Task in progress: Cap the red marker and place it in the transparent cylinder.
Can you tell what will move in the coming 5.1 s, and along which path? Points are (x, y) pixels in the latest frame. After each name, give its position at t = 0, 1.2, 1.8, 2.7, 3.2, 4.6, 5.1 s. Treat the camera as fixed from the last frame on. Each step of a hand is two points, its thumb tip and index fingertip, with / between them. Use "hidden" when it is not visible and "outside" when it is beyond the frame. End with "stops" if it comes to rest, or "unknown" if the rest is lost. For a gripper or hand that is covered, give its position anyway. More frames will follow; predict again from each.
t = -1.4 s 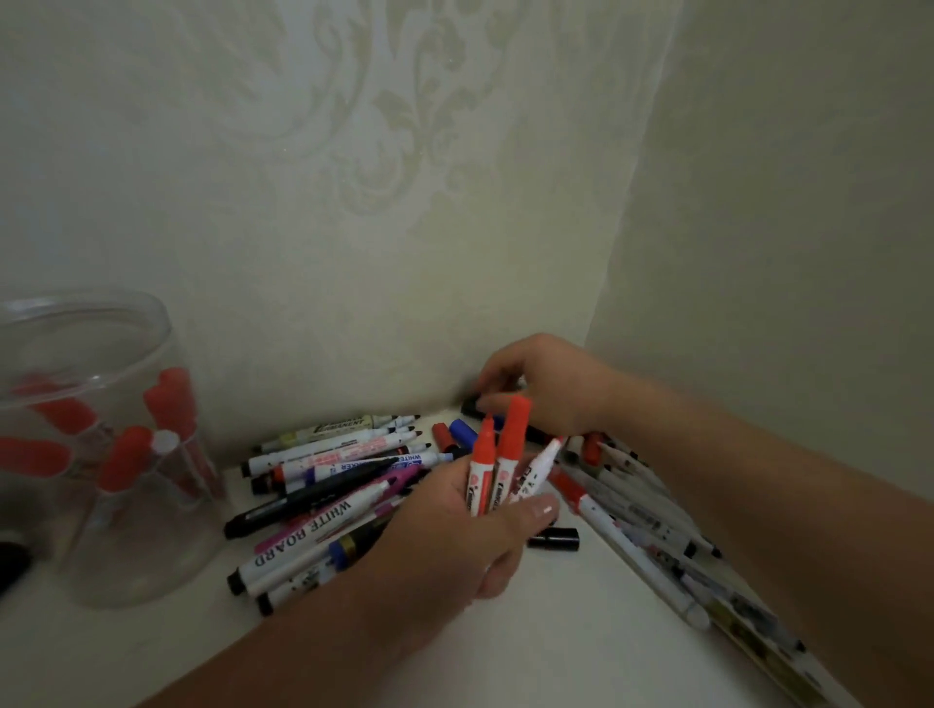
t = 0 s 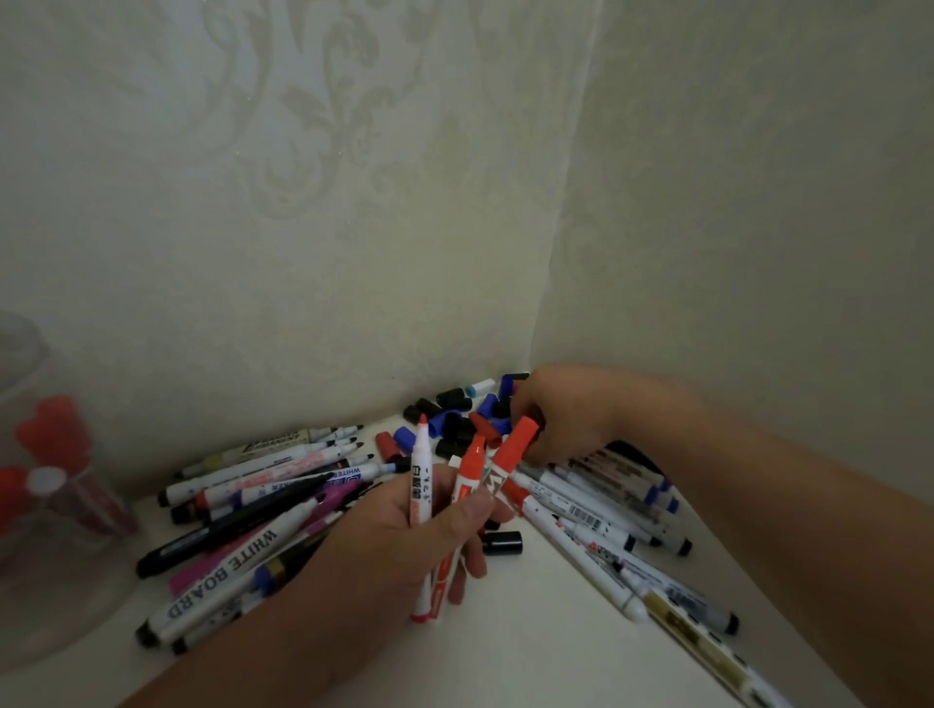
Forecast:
slim white marker with red tip: (422, 511) (452, 514) (442, 519) (450, 499) (456, 504) (435, 465) (508, 538)
white marker with long red cap: (490, 485) (455, 469) (444, 471) (471, 503) (477, 531) hidden hidden
white marker with red neck and label: (454, 526) (472, 543) (456, 565) (472, 559) (485, 570) hidden hidden
bright red marker cap: hidden (539, 440) (500, 481) (519, 461) (540, 459) hidden hidden
left hand: (486, 486)/(506, 506) (516, 512)/(486, 561) (498, 513)/(487, 565) (509, 497)/(497, 474) (495, 484)/(516, 514) (437, 453)/(464, 449) (522, 552)/(524, 536)
right hand: (521, 455)/(532, 445) (556, 436)/(546, 413) (509, 480)/(506, 462) (503, 467)/(512, 428) (504, 461)/(503, 450) (432, 270)/(422, 265) (625, 431)/(629, 438)

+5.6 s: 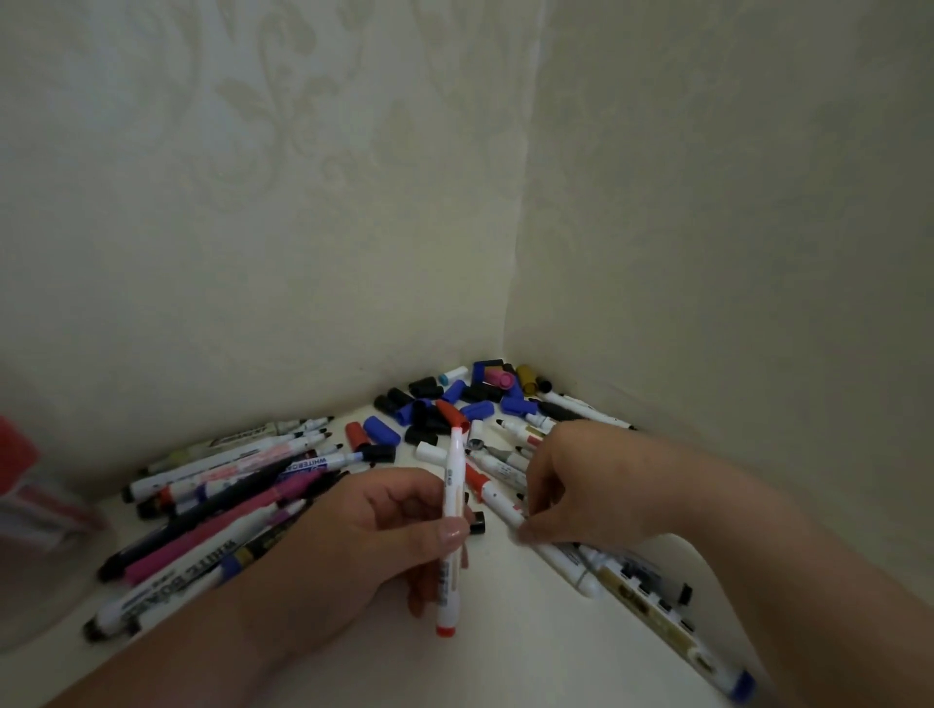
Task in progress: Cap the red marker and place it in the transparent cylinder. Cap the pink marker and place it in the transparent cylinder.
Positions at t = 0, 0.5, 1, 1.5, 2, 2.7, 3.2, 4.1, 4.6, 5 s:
slim white marker with red tip: (452, 528) (428, 485) (434, 490) (444, 489) (444, 493) (405, 468) (413, 479) (450, 484) (520, 532) (570, 619)
retractable white marker with red button: (528, 528) (514, 441) (504, 432) (553, 443) (544, 422) (159, 280) outside hidden hidden hidden
gold and white marker with blue end: (664, 622) (664, 622) (664, 622) (664, 622) (664, 622) (664, 622) (664, 622) (664, 622) (664, 622) (647, 683)
white marker with black end: (582, 541) (582, 541) (582, 541) (582, 541) (582, 541) (582, 541) (582, 541) (582, 541) (582, 541) (629, 639)
white marker with red label and blue end: hidden hidden hidden hidden hidden hidden hidden (541, 460) (523, 470) (523, 470)
left hand: (473, 536)/(477, 524) (445, 483)/(453, 485) (460, 515)/(451, 478) (451, 503)/(464, 479) (452, 488)/(472, 483) (430, 458)/(443, 465) (443, 478)/(445, 488) (447, 493)/(481, 491) (519, 550)/(534, 548) (628, 653)/(562, 608)
right hand: (510, 527)/(544, 528) (505, 448)/(513, 465) (503, 399)/(477, 385) (587, 363)/(598, 385) (589, 328)/(568, 373) (252, 227)/(244, 247) (140, 230)/(148, 214) (567, 460)/(549, 454) (662, 445)/(606, 417) (654, 432)/(630, 433)

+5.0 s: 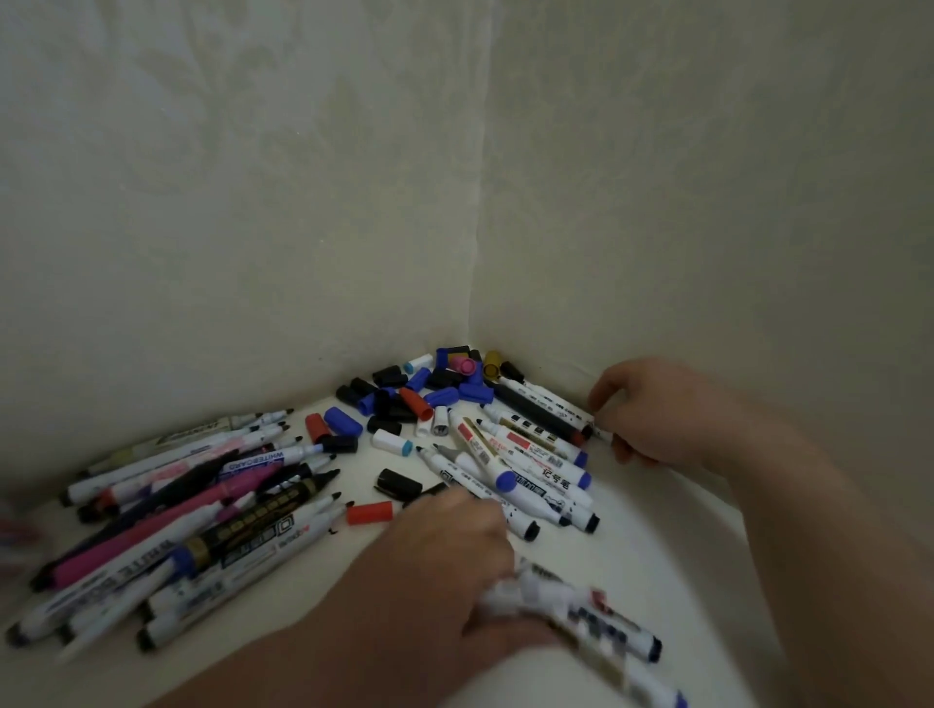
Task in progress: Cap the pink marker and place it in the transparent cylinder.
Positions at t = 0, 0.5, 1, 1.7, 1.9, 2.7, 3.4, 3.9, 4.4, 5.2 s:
slim white marker with red tip: (525, 596) (465, 533) (422, 571) (411, 589) stops
black-barrelled red marker: (537, 413) (524, 411) (516, 356) (288, 454) (287, 453) (338, 490) (330, 505) (334, 509) (331, 505) (388, 549)
large red cap with clip: (416, 403) (416, 403) (416, 403) (416, 403) (404, 394) (456, 378) (419, 427) (413, 433) (411, 429) (499, 376)
gold and white marker with blue end: (606, 652) (587, 570) stops
white marker with black end: (587, 612) (562, 541) stops
left hand: (581, 624)/(523, 586) (489, 502)/(487, 560) (461, 562)/(407, 557) (314, 409)/(348, 428) (297, 408)/(348, 399) (408, 461)/(426, 468) (408, 460)/(418, 509) (412, 469)/(428, 478) (403, 465)/(421, 474) (449, 592)/(410, 560)
right hand: (613, 410)/(590, 413) (547, 405)/(553, 416) (519, 361)/(534, 374) (419, 389)/(429, 396) (399, 396)/(414, 386) (465, 364)/(463, 341) (426, 415)/(423, 393) (408, 421)/(417, 401) (418, 423)/(422, 393) (505, 353)/(510, 345)

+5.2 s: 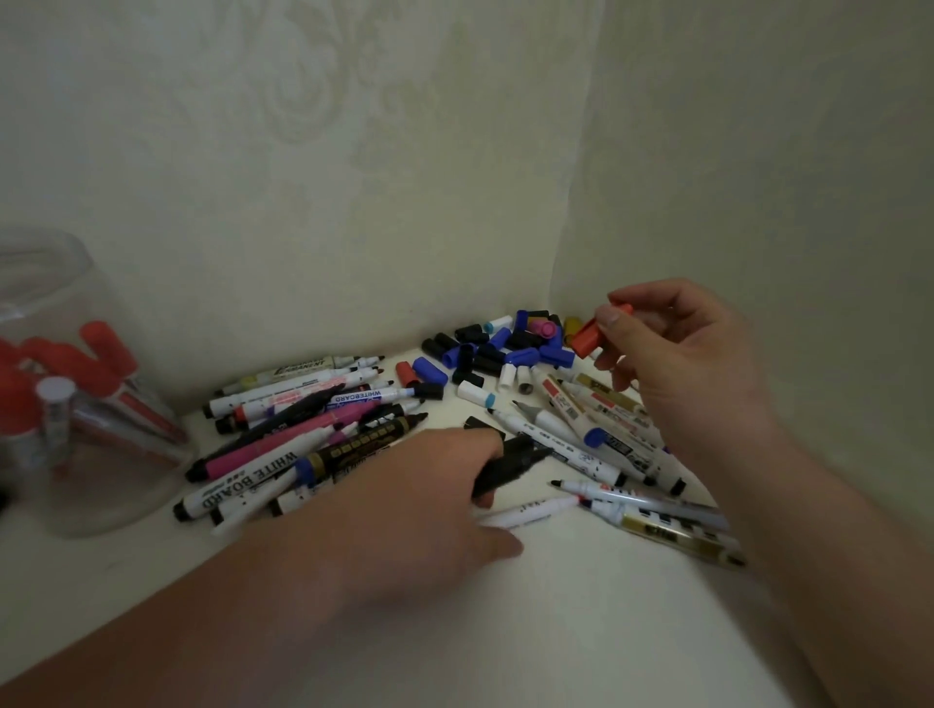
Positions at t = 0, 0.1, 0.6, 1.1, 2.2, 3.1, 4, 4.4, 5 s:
slim white marker with red tip: (504, 520) (498, 518) (472, 446) (419, 455) (397, 440) (404, 438) (428, 442) (353, 426) (344, 420)
black-barrelled red marker: (499, 472) (498, 473) (453, 411) (393, 469) (337, 448) (370, 461) (394, 471) (393, 472) (362, 485)
large red cap with clip: (598, 331) (611, 323) (589, 342) (522, 476) (498, 479) stops
dull red marker cap: (406, 374) (406, 374) (406, 374) (406, 374) (406, 374) (430, 287) (423, 374) (428, 381) (391, 389)
left hand: (538, 527)/(502, 494) (522, 515)/(501, 494) (489, 442)/(495, 420) (426, 470)/(430, 424) (402, 429)/(412, 416) (376, 393)/(438, 458) (403, 414)/(440, 457) (401, 420)/(389, 457) (385, 412)/(381, 476)
right hand: (606, 309)/(610, 301) (618, 303)/(623, 296) (597, 333)/(609, 322) (508, 486)/(496, 450) (455, 338)/(446, 338) (434, 283)/(431, 275) (430, 355)/(437, 349) (436, 359)/(441, 355) (403, 367)/(407, 368)

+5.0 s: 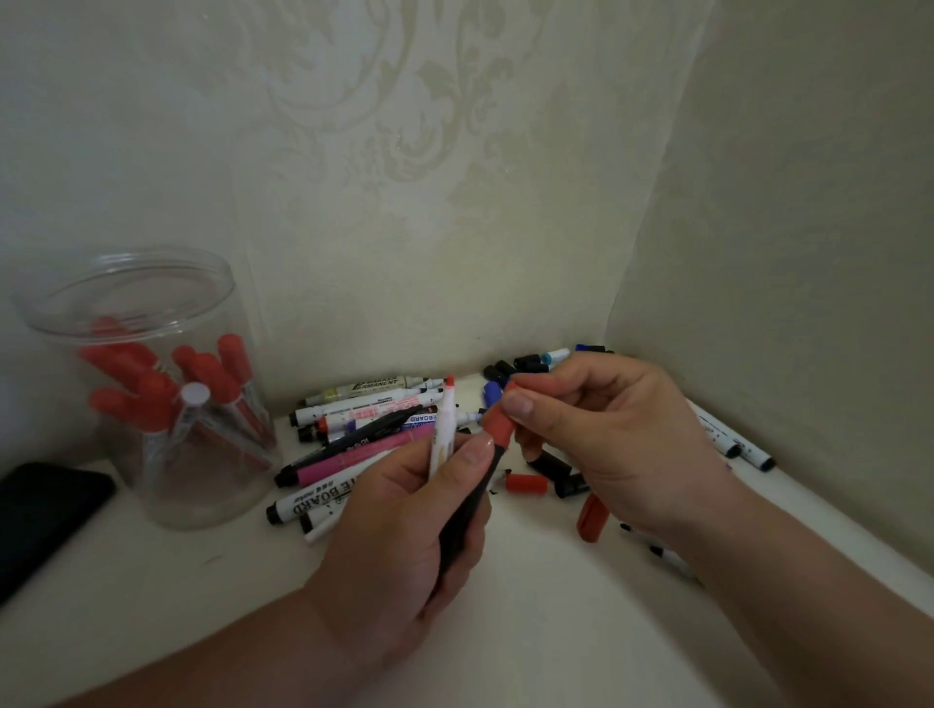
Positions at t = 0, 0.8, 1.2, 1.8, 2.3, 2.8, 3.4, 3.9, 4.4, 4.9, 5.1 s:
slim white marker with red tip: (442, 445) (390, 418) (382, 401) (520, 493) (514, 491) (529, 496) (499, 481) (510, 478) (523, 481) (534, 504) (533, 504)
black-barrelled red marker: (467, 511) (479, 404) (203, 162) hidden hidden hidden hidden hidden hidden hidden hidden
large red cap with clip: (594, 515) (594, 515) (594, 515) (600, 517) (596, 437) (583, 449) (612, 453) (636, 457) (628, 469) (620, 481) hidden
dull red marker cap: (501, 422) (549, 314) (274, 68) hidden hidden hidden hidden hidden hidden hidden hidden
slim orange-red marker cap: (525, 483) (525, 483) (525, 483) (525, 483) (525, 483) (525, 483) (530, 494) (586, 404) (575, 435) (570, 484) (568, 486)
left hand: (496, 444)/(480, 503) (398, 366)/(443, 415) (387, 384)/(420, 384) (529, 495)/(555, 489) (525, 451)/(548, 487) (543, 491)/(557, 484) (508, 444)/(520, 490) (526, 467)/(539, 466) (536, 477)/(553, 460) (564, 516)/(580, 493) (561, 514)/(580, 501)
right hand: (515, 402)/(512, 402) (557, 316)/(567, 293) (275, 87)/(303, 48) (582, 469)/(590, 456) (595, 442)/(590, 409) (599, 428)/(578, 407) (541, 493)/(534, 489) (589, 410)/(577, 420) (564, 454)/(567, 443) (564, 491)/(562, 495) (555, 485)/(567, 511)

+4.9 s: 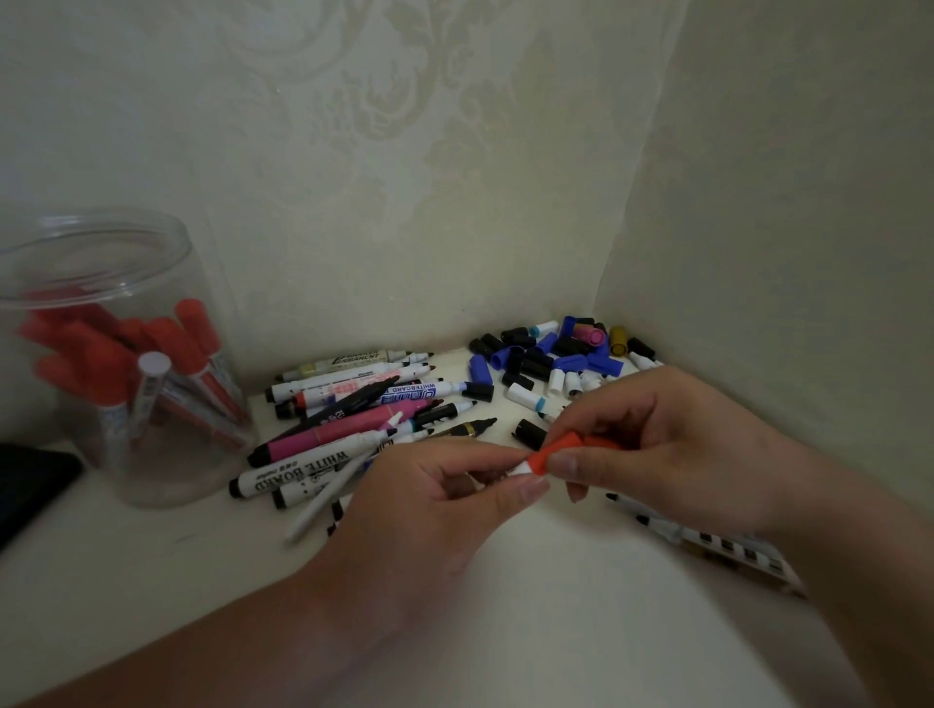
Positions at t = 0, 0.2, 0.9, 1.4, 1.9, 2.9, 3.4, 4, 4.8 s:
slim white marker with red tip: (514, 473) (513, 473) (520, 348) (96, 218) hidden hidden hidden hidden hidden
large red cap with clip: (601, 445) hidden hidden hidden (606, 411) (571, 469) (569, 480) stops
slim orange-red marker cap: (553, 453) (550, 454) (589, 289) (129, 139) hidden hidden hidden hidden hidden
pink marker: (339, 429) (339, 429) (339, 429) (339, 429) (339, 429) (339, 429) (339, 429) (339, 429) (378, 432)
left hand: (545, 484)/(562, 460) (542, 482)/(562, 469) (463, 395)/(507, 426) (474, 422)/(477, 454) (522, 482)/(504, 513) (525, 538)/(524, 527) (476, 427)/(469, 417) (378, 493)/(374, 429) (378, 406)/(374, 378)
right hand: (546, 459)/(544, 463) (536, 453)/(549, 480) (584, 280)/(566, 305) (111, 51)/(164, 61) (599, 392)/(559, 390) (550, 481)/(559, 447) (664, 360)/(658, 365) (456, 557)/(426, 488) (393, 510)/(363, 409)

